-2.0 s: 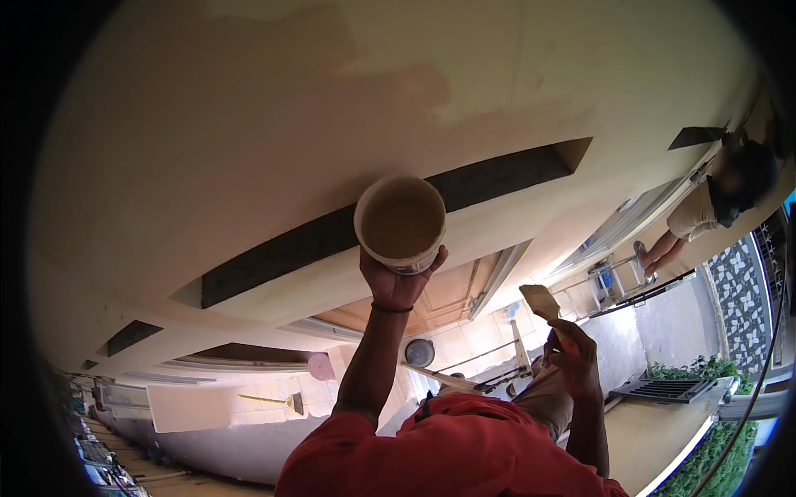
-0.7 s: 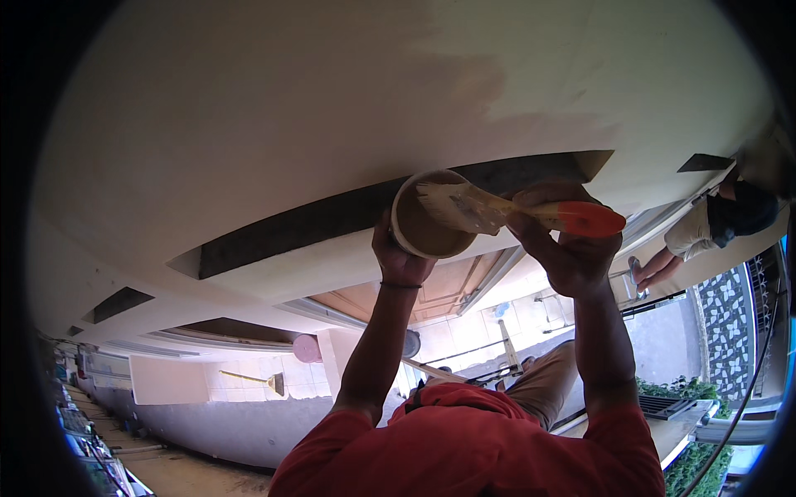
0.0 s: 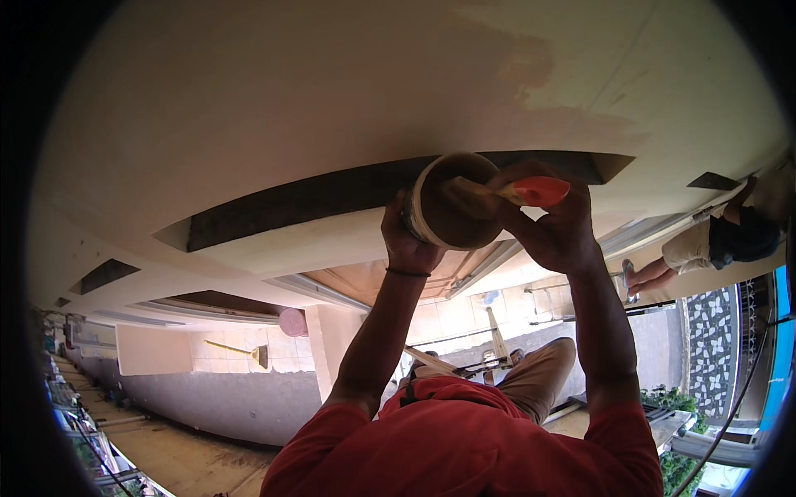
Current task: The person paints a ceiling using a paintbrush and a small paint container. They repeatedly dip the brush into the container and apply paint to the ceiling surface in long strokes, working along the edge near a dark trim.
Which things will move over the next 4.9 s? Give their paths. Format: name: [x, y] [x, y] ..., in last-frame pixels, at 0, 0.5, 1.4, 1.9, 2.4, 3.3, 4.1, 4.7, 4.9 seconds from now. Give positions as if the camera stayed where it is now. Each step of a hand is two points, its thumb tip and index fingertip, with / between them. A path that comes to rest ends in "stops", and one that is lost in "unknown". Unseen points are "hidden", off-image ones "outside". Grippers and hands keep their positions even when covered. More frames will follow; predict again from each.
small white paint container: [455, 203] [458, 202] [451, 194] [437, 187] [430, 186] [427, 194] [426, 192] stops
paintbrush with orange-tipped handle: [504, 194] [516, 187] [543, 181] [570, 142] hidden hidden hidden hidden hidden
left hand: [392, 191]/[430, 171] [392, 188]/[431, 172] [397, 185]/[434, 170] [389, 183]/[425, 168] [384, 182]/[426, 166] [384, 185]/[422, 169] [383, 182]/[421, 165] [375, 187]/[417, 170] [378, 186]/[417, 170]
right hand: [487, 202]/[492, 184] [503, 192]/[511, 175] [570, 159]/[567, 163] [601, 148]/[589, 143] unknown

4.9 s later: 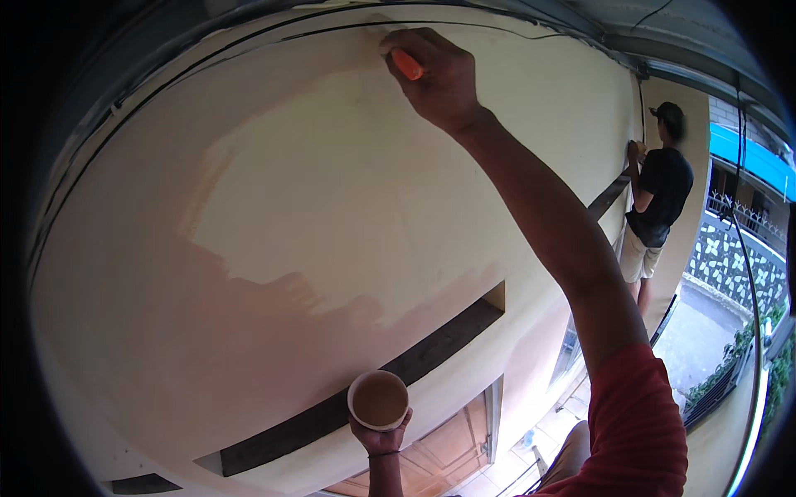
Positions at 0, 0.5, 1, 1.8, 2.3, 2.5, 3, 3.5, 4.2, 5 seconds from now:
paintbrush with orange-tipped handle: [399, 56] [490, 32] [521, 20] [321, 98] [400, 31] [304, 66] [347, 87] [521, 53] [441, 57] [272, 158]
right hand: [389, 56]/[386, 51] [491, 28]/[494, 25] [514, 18]/[525, 18] [316, 105]/[316, 90] [401, 41]/[403, 29] [317, 63]/[305, 55] [342, 82]/[346, 73] [507, 49]/[514, 44] [449, 56]/[440, 49] [269, 172]/[260, 169]

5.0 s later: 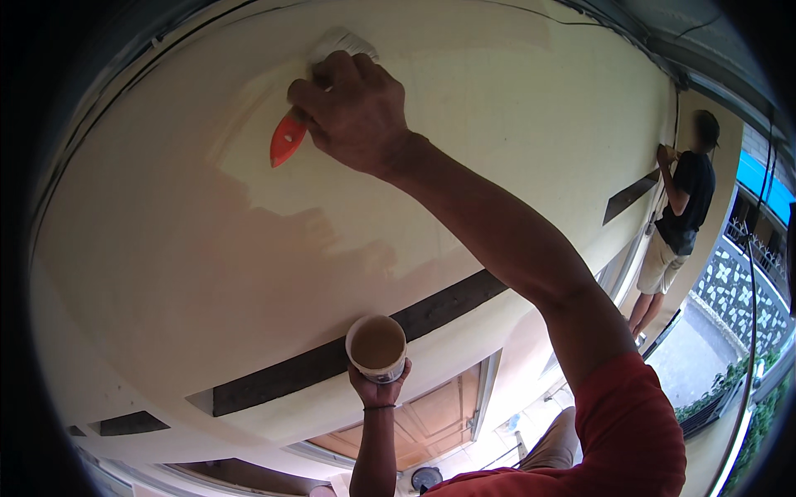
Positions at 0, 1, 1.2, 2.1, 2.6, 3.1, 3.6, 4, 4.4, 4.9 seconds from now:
small white paint container: [377, 348] [357, 365] [354, 364] [358, 360] [362, 356] stops
paintbrush with orange-tipped handle: [317, 89] [334, 89] [236, 178] [215, 192] [227, 144] [286, 81] [282, 147] [316, 41] [262, 189] [332, 118]
left hand: [347, 356]/[372, 336] [333, 375]/[354, 350] [331, 376]/[353, 351] [333, 374]/[355, 349] [339, 369]/[354, 349] stops
right hand: [311, 103]/[303, 98] [332, 93]/[330, 90] [241, 200]/[234, 203] [224, 180]/[215, 186] [233, 146]/[221, 149] [276, 98]/[266, 94] [276, 160]/[281, 146] [308, 43]/[309, 34] [269, 208]/[275, 216] [333, 129]/[336, 123]

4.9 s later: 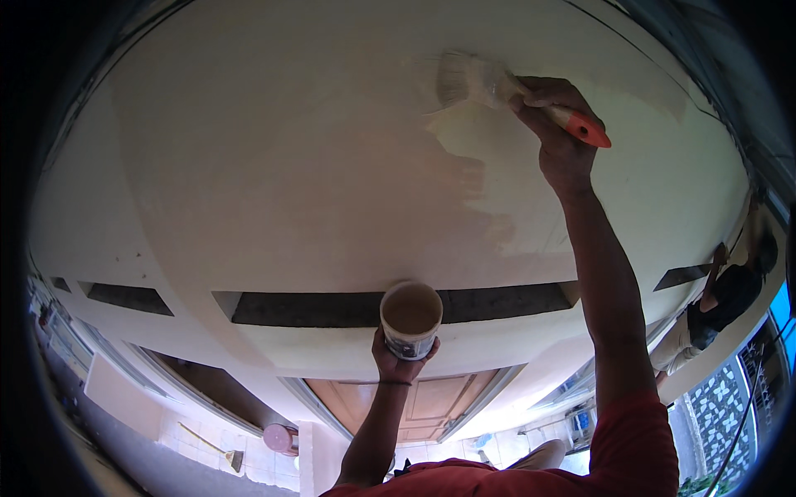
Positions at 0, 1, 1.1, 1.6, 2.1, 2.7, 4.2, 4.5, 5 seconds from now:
paintbrush with orange-tipped handle: [519, 96] [434, 133] [402, 200] [398, 103] [580, 45] [380, 50] [449, 306] [444, 307] [471, 294]
right hand: [514, 104]/[522, 101] [439, 146]/[432, 147] [401, 184]/[401, 187] [397, 126]/[387, 120] [546, 36]/[556, 31] [361, 57]/[372, 51] [434, 313]/[438, 303] [430, 317]/[433, 307] [459, 299]/[468, 285]

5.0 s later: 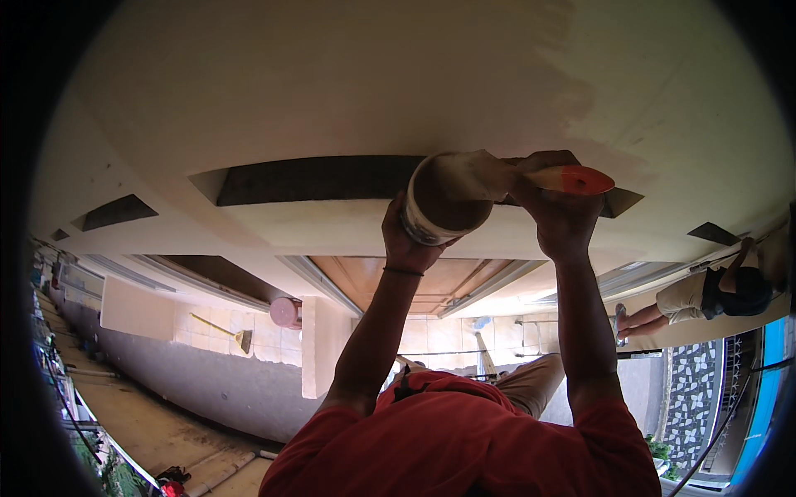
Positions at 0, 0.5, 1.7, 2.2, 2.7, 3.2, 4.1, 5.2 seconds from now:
paintbrush with orange-tipped handle: [522, 178] [533, 183] [633, 40] hidden hidden hidden hidden outside
right hand: [505, 181]/[520, 164] [534, 171]/[545, 164] [658, 67]/[652, 54] unknown

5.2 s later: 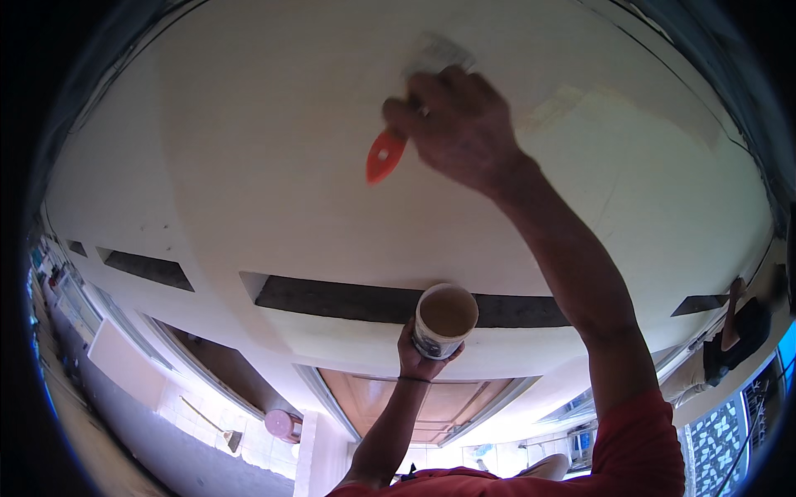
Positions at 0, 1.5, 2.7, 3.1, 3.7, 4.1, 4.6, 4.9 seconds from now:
paintbrush with orange-tipped handle: [414, 103] [544, 117] [431, 114] [336, 188] [329, 141] [523, 110] [506, 227] [552, 209]
right hand: [417, 120]/[415, 117] [534, 125]/[532, 121] [410, 149]/[412, 142] [331, 213]/[335, 204] [324, 171]/[325, 158] [508, 111]/[513, 100] [503, 251]/[507, 248] [542, 215]/[546, 210]

